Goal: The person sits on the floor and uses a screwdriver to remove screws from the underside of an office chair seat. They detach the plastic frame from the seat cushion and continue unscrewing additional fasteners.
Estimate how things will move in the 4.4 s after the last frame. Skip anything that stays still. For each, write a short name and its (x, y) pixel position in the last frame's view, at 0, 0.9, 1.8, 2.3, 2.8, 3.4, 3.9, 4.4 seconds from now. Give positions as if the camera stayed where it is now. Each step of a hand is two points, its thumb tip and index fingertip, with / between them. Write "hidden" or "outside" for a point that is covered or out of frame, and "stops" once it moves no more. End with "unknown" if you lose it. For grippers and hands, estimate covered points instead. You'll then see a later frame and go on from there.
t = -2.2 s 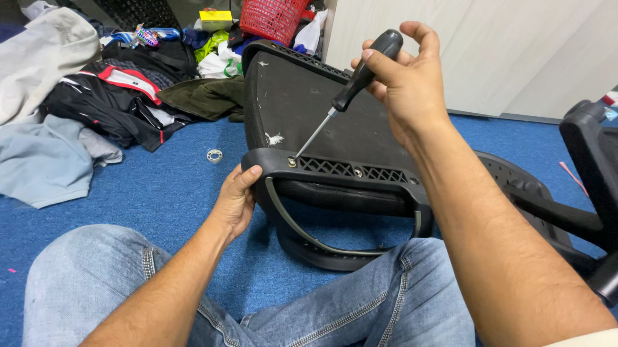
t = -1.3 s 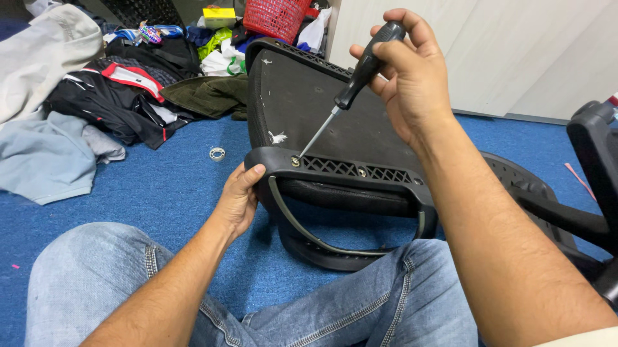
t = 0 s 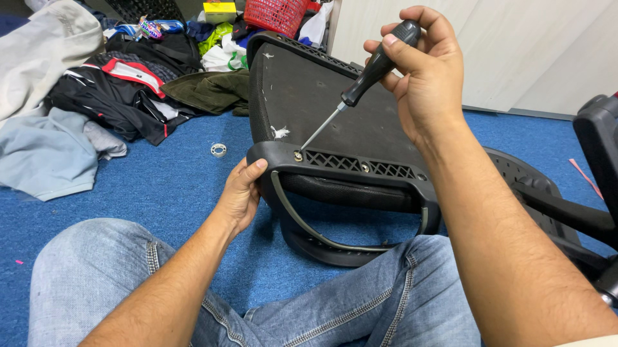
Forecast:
right hand: (390, 40)/(403, 14) (393, 42)/(409, 17) (398, 46)/(414, 21) (399, 48)/(416, 23) (376, 45)/(397, 33) (382, 51)/(391, 15) (375, 50)/(406, 24) (387, 43)/(401, 20)

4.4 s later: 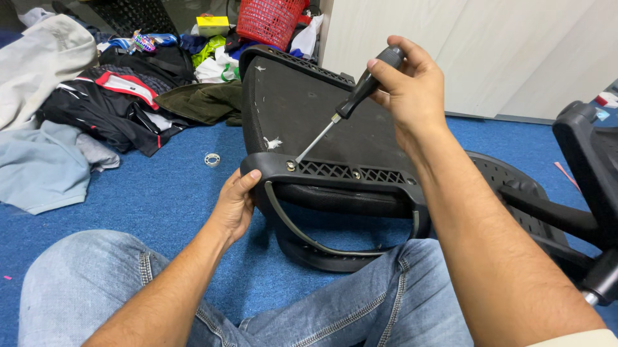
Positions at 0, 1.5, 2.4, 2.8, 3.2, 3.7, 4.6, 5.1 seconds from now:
right hand: (370, 57)/(383, 35) (356, 68)/(383, 42) (365, 74)/(394, 44) (357, 65)/(389, 50) (360, 73)/(389, 31) (375, 69)/(393, 36) (380, 68)/(395, 37) (358, 70)/(397, 36)

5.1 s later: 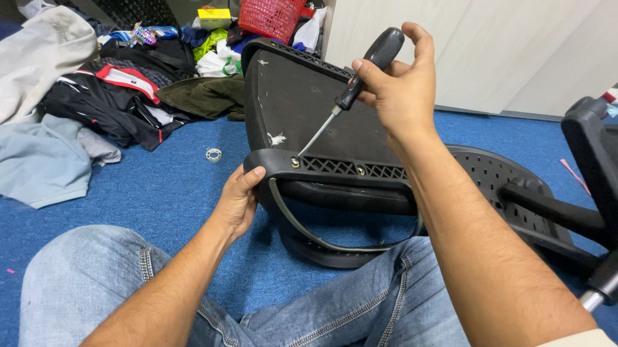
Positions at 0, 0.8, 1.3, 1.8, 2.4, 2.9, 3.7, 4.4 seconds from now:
black-handled screwdriver: (352, 91) (343, 86) (353, 92) (350, 89) (378, 103) (316, 146) (318, 151) (313, 155)
left hand: (262, 169)/(271, 162) (261, 169)/(270, 159) (263, 169)/(272, 163) (262, 170)/(273, 161) (261, 167)/(272, 163) (260, 164)/(271, 163) (269, 168)/(277, 167) (286, 175)/(285, 172)
right hand: (361, 64)/(402, 28) (355, 66)/(376, 7) (359, 62)/(392, 27) (353, 47)/(377, 18) (399, 19)/(402, 21) (298, 162)/(309, 155) (304, 165)/(305, 158) (303, 173)/(303, 159)

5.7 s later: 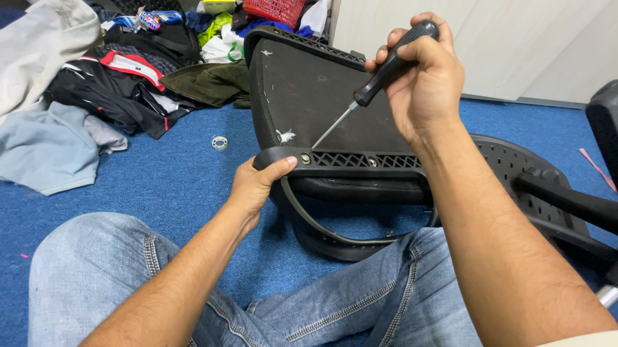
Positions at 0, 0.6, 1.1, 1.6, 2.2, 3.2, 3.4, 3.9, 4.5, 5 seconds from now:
black-handled screwdriver: (373, 88) (371, 90) (359, 85) (341, 78) (341, 79) (355, 86) (367, 95) (350, 84) (342, 80) (354, 86)
right hand: (407, 53)/(416, 16) (410, 59)/(417, 19) (384, 19)/(389, 7) (340, 37)/outside (341, 41)/outside (365, 35)/(385, 13) (377, 43)/(406, 35) (354, 57)/outside (344, 53)/outside (353, 45)/(389, 15)

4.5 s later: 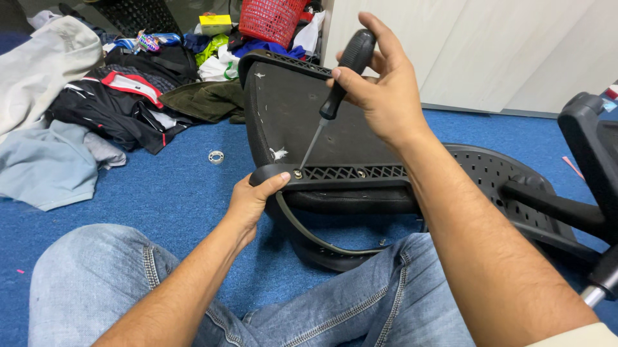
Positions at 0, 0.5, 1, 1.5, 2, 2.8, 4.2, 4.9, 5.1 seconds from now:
black-handled screwdriver: (334, 99) (346, 105) (326, 102) (331, 98) (344, 99) (342, 101) (373, 176) (372, 182) (321, 174)
left hand: (286, 176)/(284, 174) (287, 177)/(286, 174) (287, 178)/(287, 177) (286, 176)/(286, 174) (287, 176)/(287, 174) (287, 178)/(287, 176) (246, 152)/(286, 181) (289, 175)/(288, 175) (287, 177)/(286, 176)
right hand: (336, 76)/(361, 16) (344, 68)/(376, 42) (336, 78)/(342, 24) (336, 72)/(355, 16) (343, 74)/(371, 32) (339, 71)/(360, 33) (311, 204)/(305, 171) (307, 200)/(306, 163) (305, 201)/(303, 165)

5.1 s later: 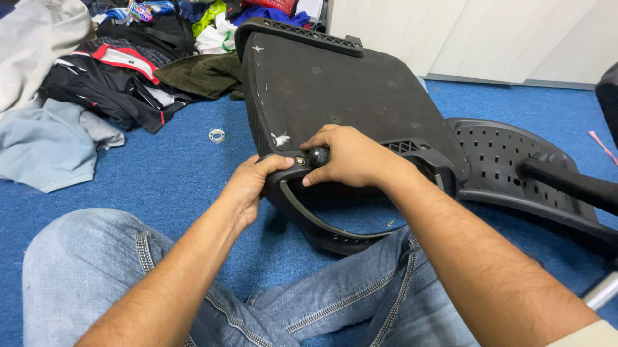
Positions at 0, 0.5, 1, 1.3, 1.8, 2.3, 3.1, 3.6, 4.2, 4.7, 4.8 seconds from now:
black-handled screwdriver: (323, 157) (353, 140) (357, 98) (348, 86) (358, 97) (360, 102) (350, 95) (337, 92) stops
right hand: (307, 187)/(304, 148) (380, 81)/(361, 93) (379, 47)/(373, 50) (358, 35)/(375, 33) (357, 50)/(399, 53) (358, 60)/(398, 60) (370, 36)/(385, 46) (331, 45)/(348, 48) (338, 52)/(346, 29) (335, 62)/(351, 15) (339, 62)/(344, 19)

